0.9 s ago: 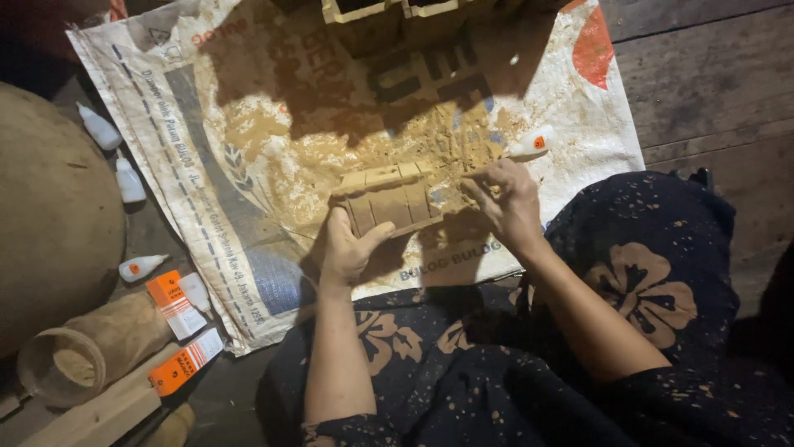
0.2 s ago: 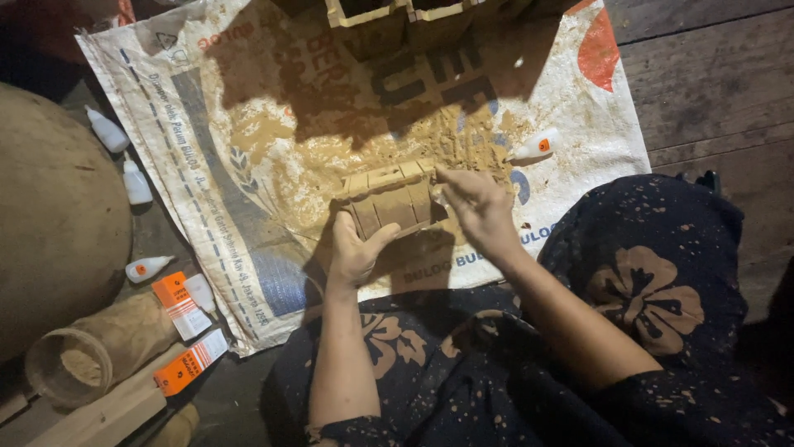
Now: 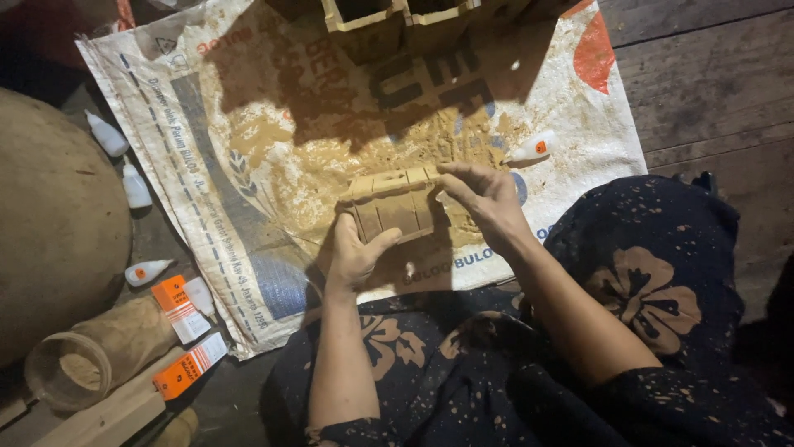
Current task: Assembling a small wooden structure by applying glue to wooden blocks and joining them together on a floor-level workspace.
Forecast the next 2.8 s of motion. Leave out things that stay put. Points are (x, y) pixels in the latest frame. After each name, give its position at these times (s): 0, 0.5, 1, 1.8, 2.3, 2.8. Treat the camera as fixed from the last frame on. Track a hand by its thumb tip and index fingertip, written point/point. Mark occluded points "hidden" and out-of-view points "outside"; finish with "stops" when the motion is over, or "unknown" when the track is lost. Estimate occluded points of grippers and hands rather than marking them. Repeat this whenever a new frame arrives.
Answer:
small slatted wooden box: (392, 205) (392, 205) (364, 194) (398, 213) stops
left hand: (380, 242)/(363, 222) (380, 244)/(362, 225) (378, 222)/(355, 204) (386, 246)/(371, 219) (392, 248)/(378, 225) (407, 237)/(401, 220)
right hand: (441, 182)/(439, 166) (433, 197)/(444, 160) (511, 213)/(506, 206) (448, 201)/(451, 191) (439, 195)/(442, 176) (448, 180)/(448, 186)

